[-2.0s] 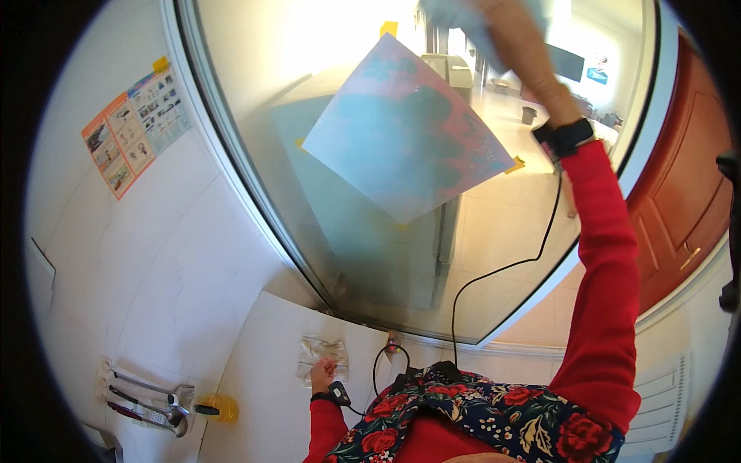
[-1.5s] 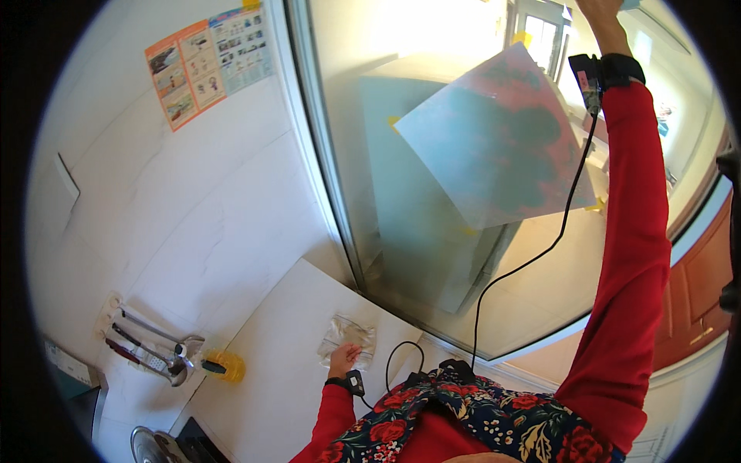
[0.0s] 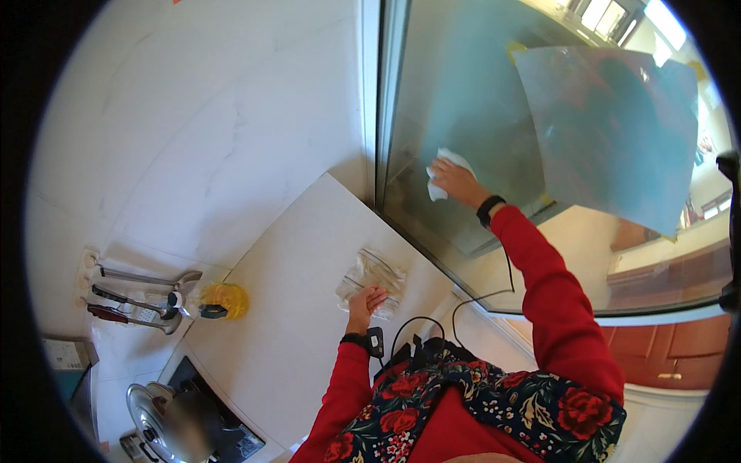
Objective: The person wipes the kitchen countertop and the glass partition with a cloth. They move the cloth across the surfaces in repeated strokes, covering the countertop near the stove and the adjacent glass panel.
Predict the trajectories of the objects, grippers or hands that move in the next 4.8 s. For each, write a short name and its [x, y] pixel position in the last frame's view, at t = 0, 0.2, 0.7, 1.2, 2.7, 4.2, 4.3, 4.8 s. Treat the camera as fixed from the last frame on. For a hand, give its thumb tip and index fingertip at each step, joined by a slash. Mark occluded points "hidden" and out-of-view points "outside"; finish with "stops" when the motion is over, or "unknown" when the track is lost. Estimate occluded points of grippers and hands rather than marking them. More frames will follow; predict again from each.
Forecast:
pale gray-green cleaning cloth: [449, 174] [448, 74] [485, 216] [666, 145] [678, 259] [626, 257] stops
left hand: [370, 289]/[376, 285] [369, 287]/[374, 284] [366, 286]/[370, 282] [362, 284]/[365, 280] [353, 281]/[356, 276] [432, 268]/[427, 227] [510, 294]/[492, 218] [618, 369]/[627, 331]
right hand: [439, 182]/[432, 178] [440, 87]/[425, 77] [475, 222]/[470, 217] [654, 146]/[659, 123] [669, 271]/[687, 266] [624, 270]/[637, 260] stops

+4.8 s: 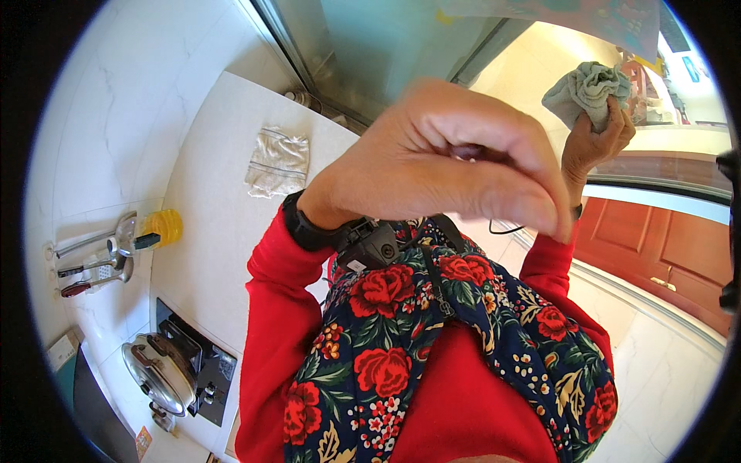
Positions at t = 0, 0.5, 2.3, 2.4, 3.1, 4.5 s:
pale gray-green cleaning cloth: [587, 94] [579, 93] [701, 164] [705, 169] [564, 164] [662, 173]
left hand: [537, 259]/[574, 168] [405, 100]/[415, 118] [264, 165]/[269, 163] [264, 168]/[269, 165] stops
right hand: [589, 107]/[606, 96] [580, 105]/[597, 95] [675, 169]/[691, 153] [688, 174]/[704, 164] [572, 177]/[579, 163] [661, 168]/[667, 188]

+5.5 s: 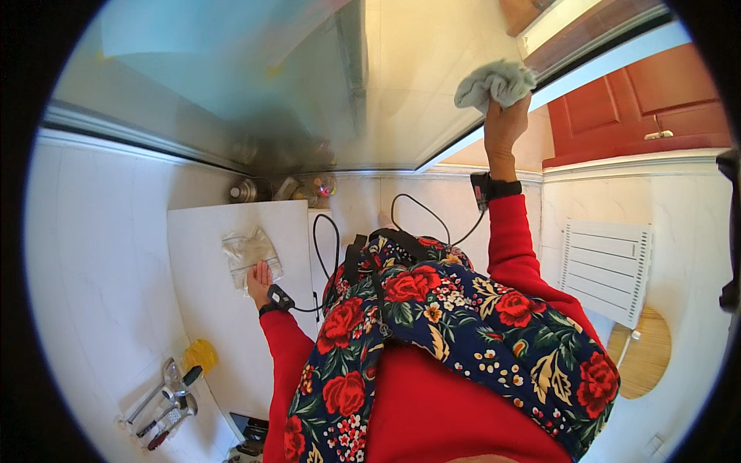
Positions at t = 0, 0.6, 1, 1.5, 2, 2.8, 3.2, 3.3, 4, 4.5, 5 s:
pale gray-green cleaning cloth: [494, 87] [501, 35] [397, 114] [449, 20] outside [181, 34] [190, 64] [222, 95] [145, 110] [107, 123] [174, 129]
left hand: [247, 270]/[253, 266] [255, 266]/[260, 263] [259, 266]/[264, 261] [253, 266]/[250, 265] [260, 258]/[256, 258] stops
right hand: [494, 89]/[517, 79] [491, 47]/[517, 41] [412, 111]/[415, 94] [454, 36]/[468, 27] outside [229, 13]/[178, 27] [215, 53]/[184, 69] [238, 90]/[218, 102] unknown

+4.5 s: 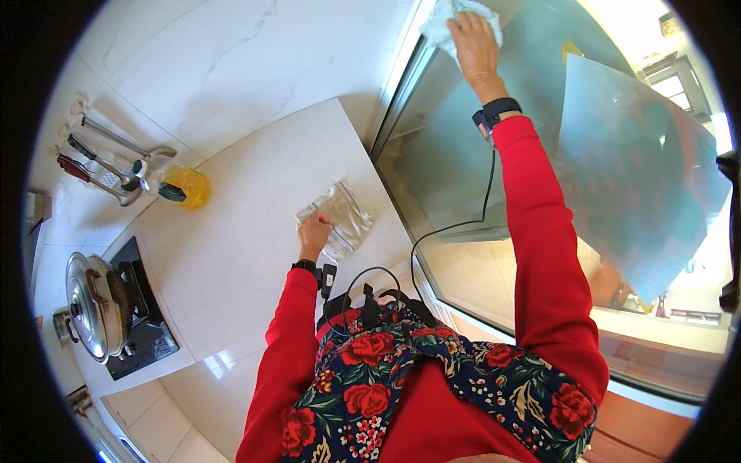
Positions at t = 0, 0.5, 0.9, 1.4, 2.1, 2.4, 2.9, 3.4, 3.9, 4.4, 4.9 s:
pale gray-green cleaning cloth: [460, 25] [439, 93] [465, 140] [532, 86] [524, 254] [565, 232] [550, 242] [521, 251] [501, 260] [648, 327] [626, 343]
left hand: [329, 226]/[324, 223] [330, 227]/[325, 223] [330, 225]/[324, 222] [327, 222]/[320, 218] [318, 217]/[312, 212] [315, 214]/[310, 211] stops
right hand: [459, 33]/[454, 24] [432, 97]/[432, 95] [461, 144]/[461, 140] [523, 104]/[523, 95] [530, 274]/[531, 264] [564, 262]/[565, 257] [559, 263]/[559, 257] [531, 260]/[529, 256] [509, 273]/[508, 270] [637, 345]/[646, 340] [614, 367]/[623, 364]

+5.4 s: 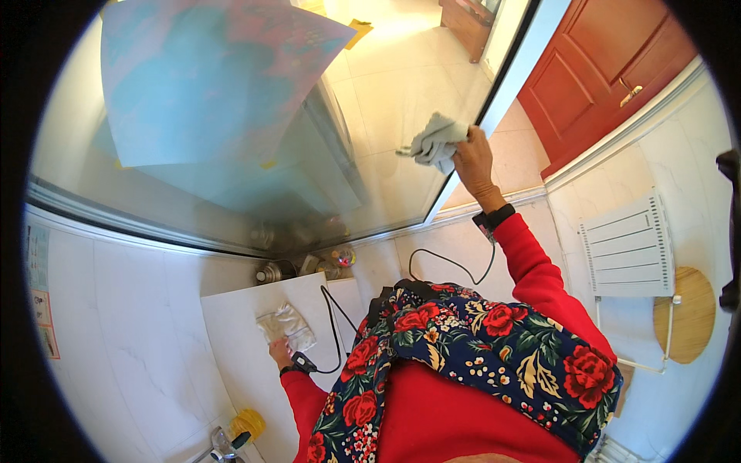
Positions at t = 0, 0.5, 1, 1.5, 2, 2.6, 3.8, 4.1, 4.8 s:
pale gray-green cleaning cloth: [438, 141] [535, 46] [464, 166] [402, 191] [367, 209] [321, 217] [178, 309] [152, 334] [254, 250]
left hand: [286, 337]/[282, 339] [281, 336]/[286, 344] [284, 339]/[283, 341] [285, 339]/[284, 343] [263, 330]/[263, 327] [336, 248]/[315, 224] [165, 331]/[167, 317] [145, 359]/[145, 344] [224, 273]/[233, 246]
right hand: [459, 148]/[454, 140] [535, 68]/[548, 56] [465, 171]/[472, 162] [411, 187]/[397, 192] [381, 220]/[368, 210] [335, 231]/[336, 220] [342, 257]/[338, 258] [339, 281]/[320, 277] [311, 196]/[299, 190]

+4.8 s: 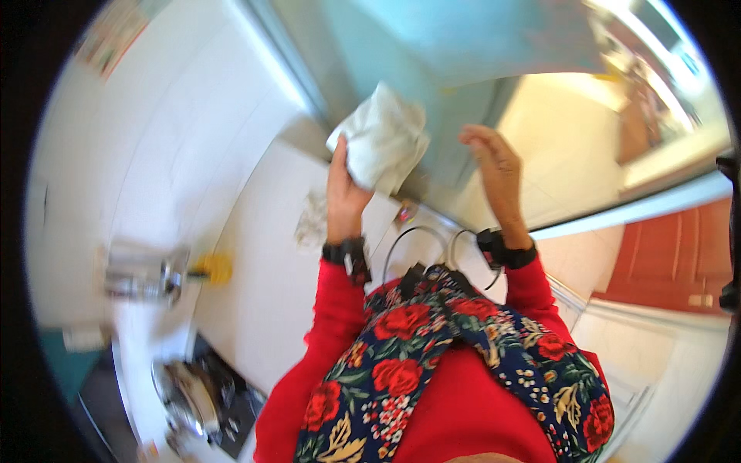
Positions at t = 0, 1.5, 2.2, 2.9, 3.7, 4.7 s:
pale gray-green cleaning cloth: [381, 140] [453, 192] hidden [701, 192] hidden hidden
left hand: [339, 135]/[365, 122] [450, 158]/[452, 163] [442, 152]/[452, 151] [435, 140]/[446, 141] [404, 141]/[417, 138] [415, 137]/[427, 138]
right hand: [476, 144]/[469, 132] [471, 185]/[461, 160] unknown

